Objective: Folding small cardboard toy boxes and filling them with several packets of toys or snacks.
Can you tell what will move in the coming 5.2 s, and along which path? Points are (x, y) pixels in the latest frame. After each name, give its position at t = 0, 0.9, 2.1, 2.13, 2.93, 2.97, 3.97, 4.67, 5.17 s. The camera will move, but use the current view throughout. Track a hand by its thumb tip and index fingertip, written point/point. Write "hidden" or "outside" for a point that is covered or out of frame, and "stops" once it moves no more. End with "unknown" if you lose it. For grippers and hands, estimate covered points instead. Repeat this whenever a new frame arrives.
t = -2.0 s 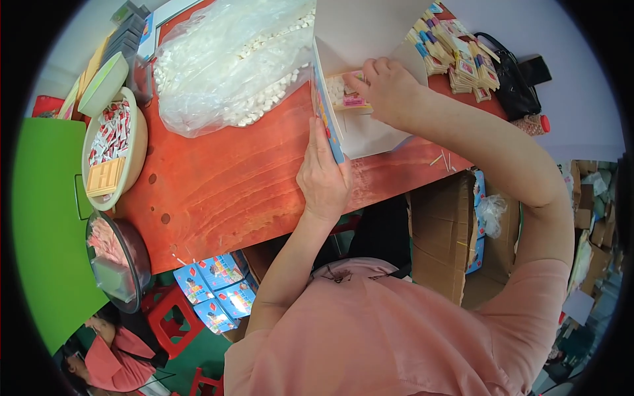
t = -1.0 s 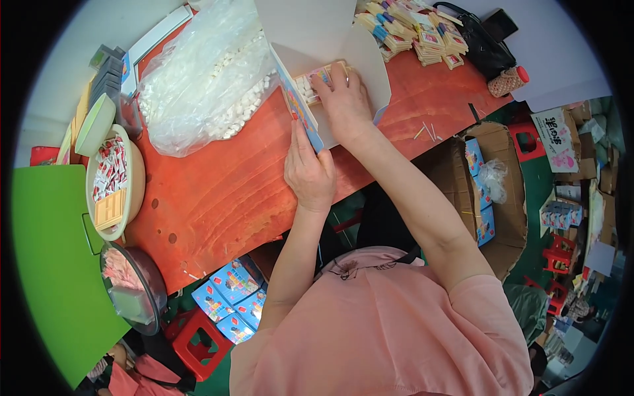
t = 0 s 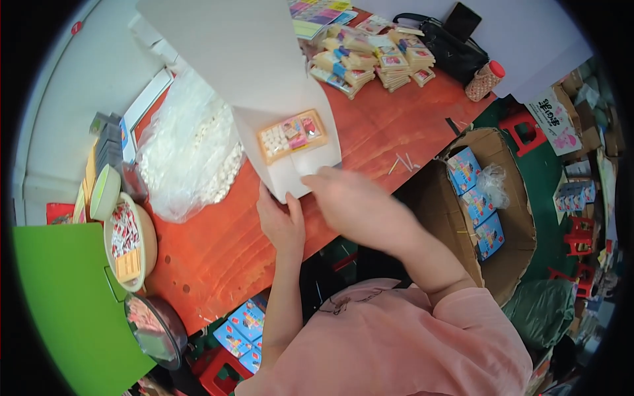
blue cardboard toy box with white interior: (285, 134) (288, 141) (283, 131) (285, 132) (297, 147) (297, 147) (301, 149) (295, 146) (294, 143)
candy packet stack with pink and purple labels: (347, 40) (346, 46) (297, 77) (299, 77) (286, 143) (285, 144) (295, 144) (287, 152) (295, 138)
left hand: (290, 194)/(263, 179) (289, 201)/(270, 188) (286, 181)/(256, 171) (286, 181)/(256, 171) (291, 205)/(263, 185) (291, 206)/(263, 185) (292, 203)/(264, 182) (288, 203)/(263, 186) (292, 206)/(267, 185)
right hand: (320, 186)/(313, 170) (348, 66)/(360, 50) (349, 89)/(315, 37) (352, 86)/(316, 40) (309, 145)/(292, 125) (309, 145)/(291, 125) (303, 165)/(287, 130) (290, 140)/(291, 130) (284, 179)/(289, 172)

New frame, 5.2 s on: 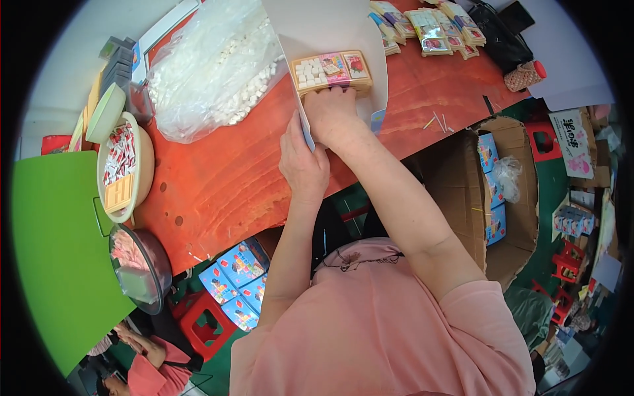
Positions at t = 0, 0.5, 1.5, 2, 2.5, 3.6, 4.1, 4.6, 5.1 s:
candy packet stack with blue labels: hidden (387, 6) (378, 18) (389, 9) (385, 16) (425, 79) (324, 63) (327, 67) (321, 61)
left hand: (315, 141)/(294, 112) (322, 134)/(282, 114) (325, 140)/(290, 117) (324, 140)/(290, 118) (322, 138)/(286, 118) (310, 118)/(277, 101) (307, 118)/(288, 94) (310, 121)/(288, 97) (313, 133)/(287, 107)
right hand: (310, 111)/(316, 106) (372, 161)/(348, 149) (373, 23)/(387, 18) (378, 16)/(392, 10) (378, 27)/(388, 7) (449, 100)/(420, 45) (329, 85)/(298, 58) (348, 81)/(294, 52) (348, 73)/(294, 49)

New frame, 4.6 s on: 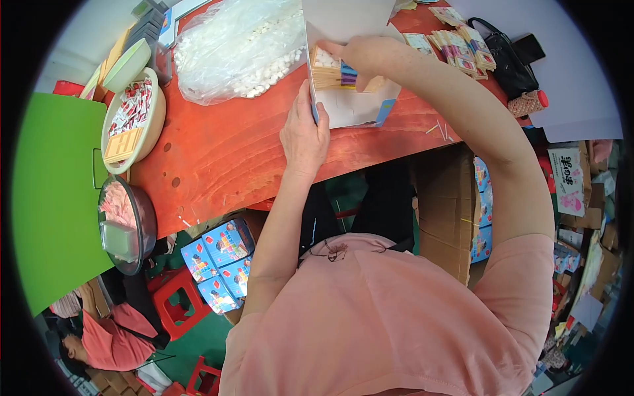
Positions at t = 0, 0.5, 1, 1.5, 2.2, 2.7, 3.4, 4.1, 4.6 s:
blue cardboard toy box with white interior: (350, 64) (346, 65) (346, 63) (345, 63) (344, 64) (330, 59) (328, 64) (344, 58) (338, 54)
candy packet stack with yellow label: hidden hidden hidden hidden hidden (389, 40) (376, 41) (384, 28) (335, 47)
left hand: (321, 107)/(305, 83) (321, 120)/(302, 92) (323, 116)/(303, 93) (323, 113)/(303, 93) (323, 112)/(303, 91) (315, 118)/(294, 99) (312, 120)/(293, 101) (325, 95)/(290, 71) (309, 96)/(297, 68)
right hand: (361, 79)/(317, 44) (362, 72)/(317, 42) (359, 65)/(312, 36) (349, 71)/(312, 36) (346, 77)/(315, 35) (413, 26)/(399, 17) (368, 59)/(388, 38) (415, 48)/(396, 7) (348, 62)/(328, 39)

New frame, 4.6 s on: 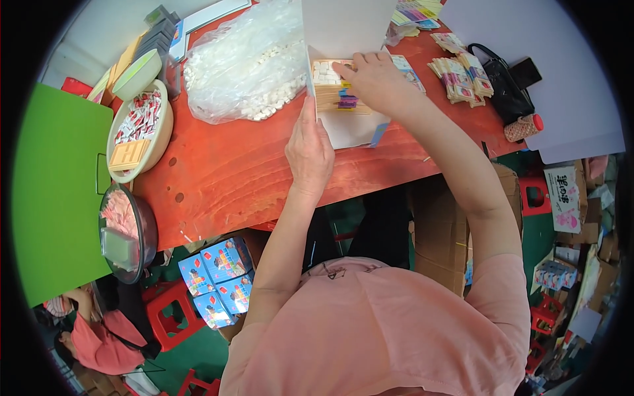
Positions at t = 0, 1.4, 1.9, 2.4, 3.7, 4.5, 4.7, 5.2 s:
candy packet stack with blue labels: (406, 73) (389, 75) (364, 68) (349, 64) (342, 65) (348, 62) stops
black smartphone: (524, 73) (524, 73) (524, 73) (524, 73) (524, 73) (509, 75) (513, 86) (505, 77)
left hand: (318, 123)/(308, 95) (331, 147)/(296, 124) (313, 114)/(297, 88) (315, 119)/(304, 90) (349, 76)/(346, 65) (508, 81)/(510, 81) (500, 90)/(508, 87) (497, 95)/(500, 93)
right hand: (355, 90)/(338, 67) (382, 93)/(401, 76) (388, 87)/(368, 52) (363, 84)/(347, 53) (347, 67)/(344, 59) (514, 62)/(513, 61) (525, 77)/(523, 73) (526, 83)/(523, 78)

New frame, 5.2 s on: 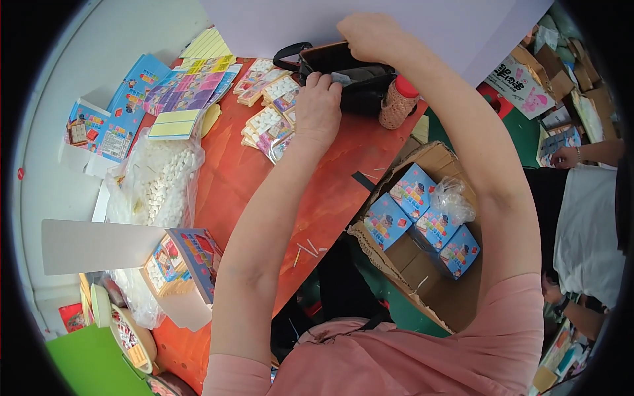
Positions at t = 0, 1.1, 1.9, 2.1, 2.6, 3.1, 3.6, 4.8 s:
black handbag: (357, 87) (365, 88) (361, 95) (354, 94) (352, 85) (351, 68) (341, 75) (341, 75)
left hand: (335, 95)/(338, 87) (349, 87)/(346, 84) (347, 86)/(346, 82) (345, 86)/(340, 81) (336, 75)/(329, 66) (327, 66)/(325, 54) (323, 240)/(319, 228) (200, 303)/(171, 292)
right hand: (356, 40)/(350, 37) (351, 44)/(352, 42) (359, 60)/(359, 53) (351, 72)/(353, 70) (357, 47)/(350, 48) (347, 94)/(348, 88) (338, 124)/(333, 110) (175, 262)/(154, 244)

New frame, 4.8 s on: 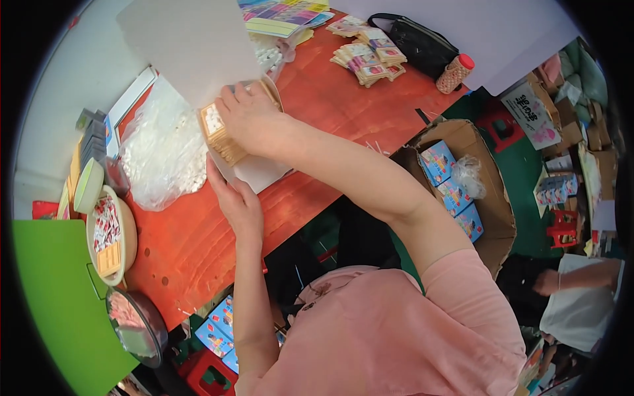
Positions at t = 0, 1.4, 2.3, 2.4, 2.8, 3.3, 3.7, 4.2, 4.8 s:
blue cardboard toy box with white interior: (243, 129) (247, 130) (253, 132) (255, 132) (251, 132) (254, 138) stops
candy packet stack with magenta labels: (363, 63) (343, 114) (336, 71) (292, 106) (262, 162) (275, 161) (270, 164) (273, 160) (274, 160)
left hand: (240, 179)/(211, 156) (270, 206)/(239, 194) (247, 177)/(224, 171) (244, 178)/(230, 174) (246, 182)/(236, 180) (284, 198)/(271, 194) (305, 192)/(293, 181) (308, 187)/(292, 172) (316, 181)/(296, 162)
right hand: (238, 122)/(225, 95) (354, 138)/(362, 106) (351, 96)/(338, 61) (317, 106)/(287, 79) (272, 160)/(271, 150) (287, 164)/(267, 152) (279, 162)/(272, 157) (285, 153)/(273, 150) (312, 165)/(304, 164)

